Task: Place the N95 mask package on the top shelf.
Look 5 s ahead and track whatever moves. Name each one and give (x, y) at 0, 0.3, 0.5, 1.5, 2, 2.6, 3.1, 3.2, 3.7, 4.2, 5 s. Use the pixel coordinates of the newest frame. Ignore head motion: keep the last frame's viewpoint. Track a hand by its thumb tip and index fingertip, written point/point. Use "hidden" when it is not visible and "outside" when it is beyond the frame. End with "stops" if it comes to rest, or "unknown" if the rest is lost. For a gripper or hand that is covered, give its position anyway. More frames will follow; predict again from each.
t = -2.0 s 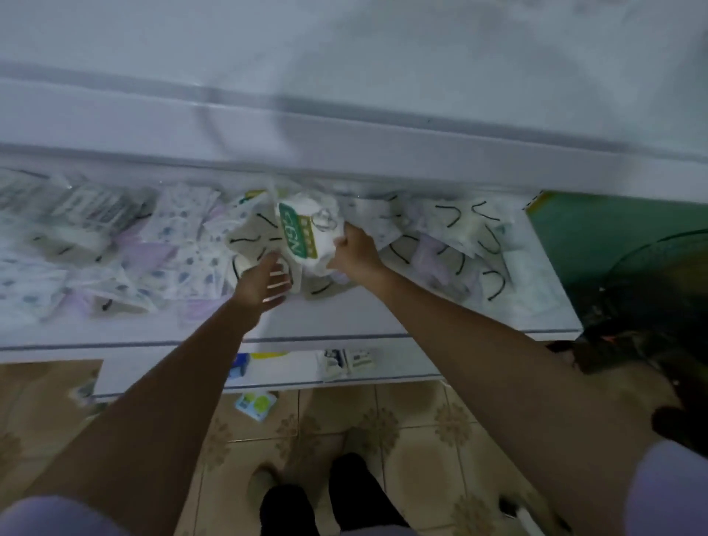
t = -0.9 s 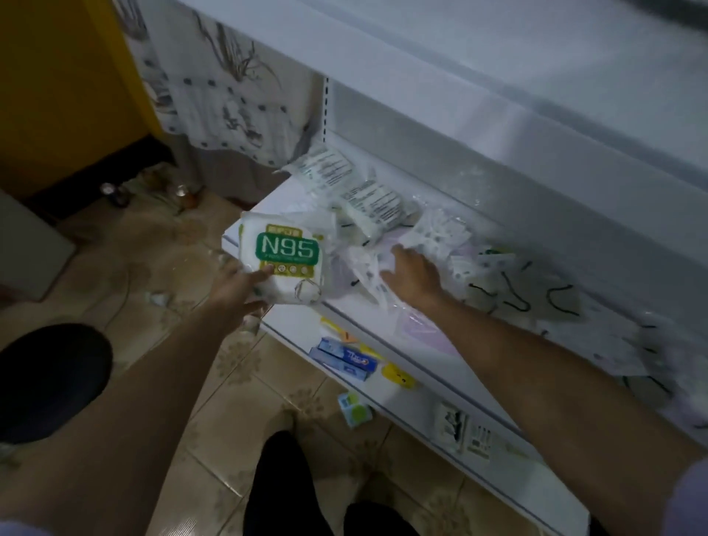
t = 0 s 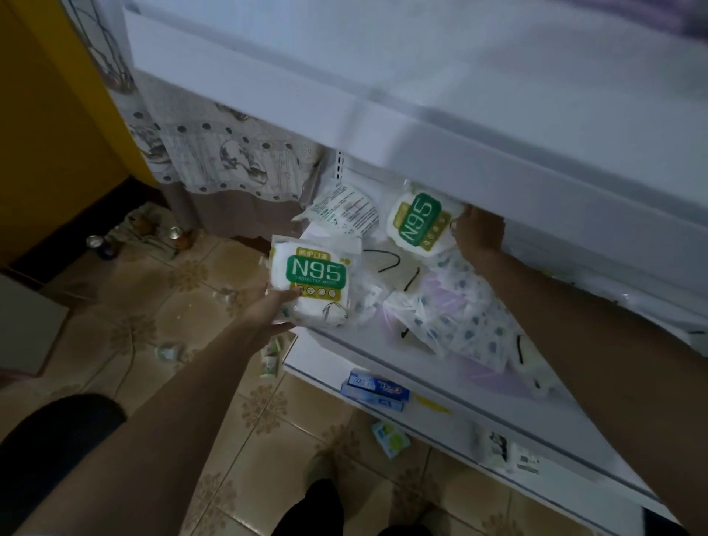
N95 mask package: (314, 281) (332, 278) (338, 285) hidden outside outside outside outside outside outside outside
N95 mask package: (421, 220) (389, 233) (367, 255) outside outside outside outside outside outside outside outside
left hand: (301, 292)/(293, 283) (326, 287)/(314, 277) (319, 294)/(316, 281) unknown
right hand: (465, 210)/(470, 201) (431, 242)/(425, 233) (409, 251)/(399, 259) unknown

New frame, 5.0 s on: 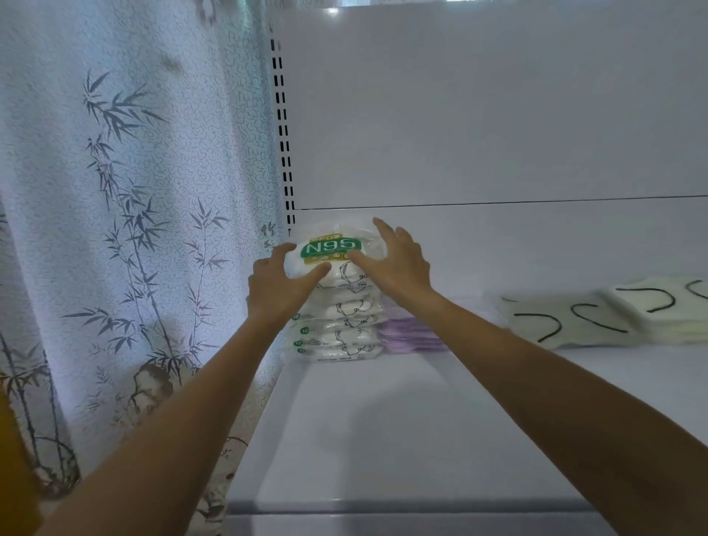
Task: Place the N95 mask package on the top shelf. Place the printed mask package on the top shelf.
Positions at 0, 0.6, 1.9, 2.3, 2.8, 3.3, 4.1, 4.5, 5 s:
left hand: (330, 263)/(297, 244) (345, 287)/(330, 256) outside outside outside outside outside outside outside
right hand: (349, 247)/(377, 215) (350, 264)/(366, 242) outside outside outside outside outside outside outside

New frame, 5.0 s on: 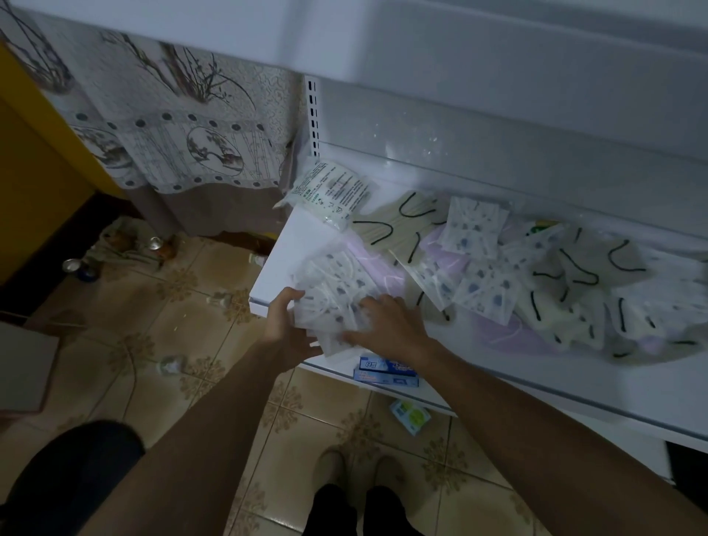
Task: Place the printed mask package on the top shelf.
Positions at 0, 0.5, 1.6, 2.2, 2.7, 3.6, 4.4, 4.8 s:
blue-printed white mask packets: (332, 296) (330, 299) (339, 313) (288, 269) (339, 298) (291, 368) hidden hidden
purple mask packet: (378, 269) (378, 269) (368, 295) (428, 281) stops
left hand: (308, 291)/(331, 302) (335, 309)/(329, 306) (336, 302)/(325, 308) (278, 277)/(286, 272) (319, 271)/(327, 292) (293, 393)/(289, 374) unknown
right hand: (339, 332)/(361, 307) (345, 323)/(354, 317) (386, 317)/(383, 312) (414, 294)/(426, 268) (369, 305)/(354, 294) (383, 372)/(385, 370) unknown

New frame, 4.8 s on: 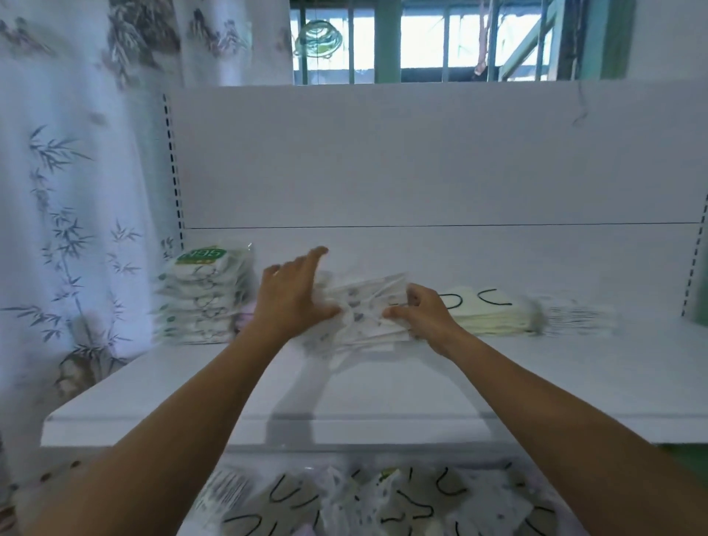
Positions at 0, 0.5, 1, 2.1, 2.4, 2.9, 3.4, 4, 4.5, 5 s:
blue-printed white mask packets: (360, 315) (365, 339) (370, 340) (368, 335) (362, 339) (382, 318) (539, 280) (572, 286) (576, 289) (579, 287)
left hand: (339, 305)/(322, 247) (352, 355)/(320, 315) (339, 351)/(326, 325) (332, 351)/(333, 328) (332, 363)/(324, 326) (357, 350)/(353, 329) (505, 309)/(509, 288) (554, 294)/(539, 284) (560, 309)/(544, 283) (581, 311)/(562, 305)
right hand: (381, 314)/(405, 312) (397, 351)/(403, 326) (386, 339)/(425, 290) (403, 338)/(422, 306) (396, 341)/(411, 302) (412, 316)/(421, 290) (568, 306)/(579, 255) (593, 301)/(596, 277) (575, 312)/(579, 288) (575, 311)/(581, 289)

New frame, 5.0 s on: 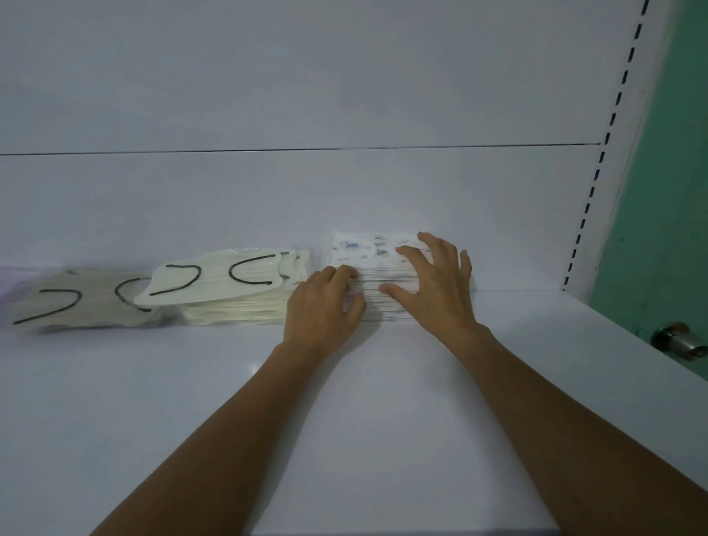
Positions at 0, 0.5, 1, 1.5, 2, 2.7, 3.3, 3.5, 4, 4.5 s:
blue-printed white mask packets: (379, 250) (389, 269) stops
left hand: (360, 291)/(354, 279) (358, 303)/(352, 297) (258, 330)/(260, 313) outside outside outside outside outside outside outside
right hand: (380, 286)/(401, 251) (389, 269)/(401, 246) (313, 271)/(308, 229) outside/(86, 524) outside outside outside outside outside outside/(436, 515)

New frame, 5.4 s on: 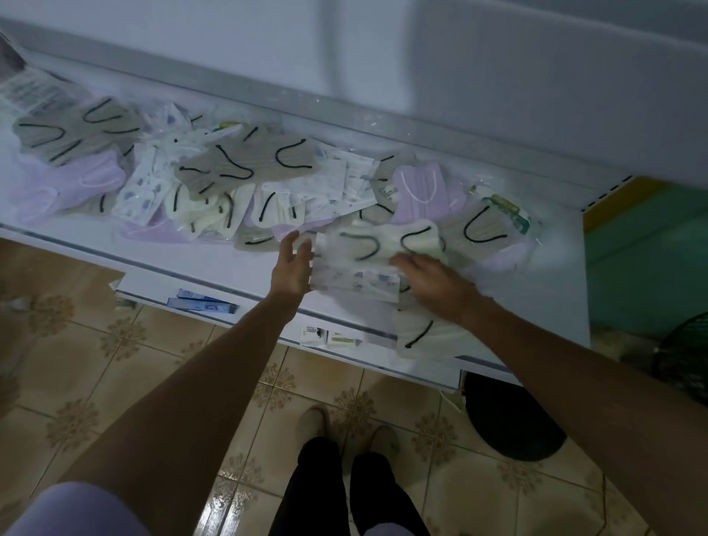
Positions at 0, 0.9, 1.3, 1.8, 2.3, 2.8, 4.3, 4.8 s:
blue-printed white mask packets: (352, 276) (368, 291) (253, 247) outside hidden outside outside outside
cream mask with black loops: (385, 243) (463, 244) (454, 258) (454, 258) (454, 258) (454, 258) hidden hidden
left hand: (308, 240)/(304, 233) (340, 288)/(327, 281) (204, 264)/(200, 251) outside unknown
right hand: (419, 272)/(397, 262) (424, 273)/(447, 256) (304, 252)/(322, 213) outside unknown

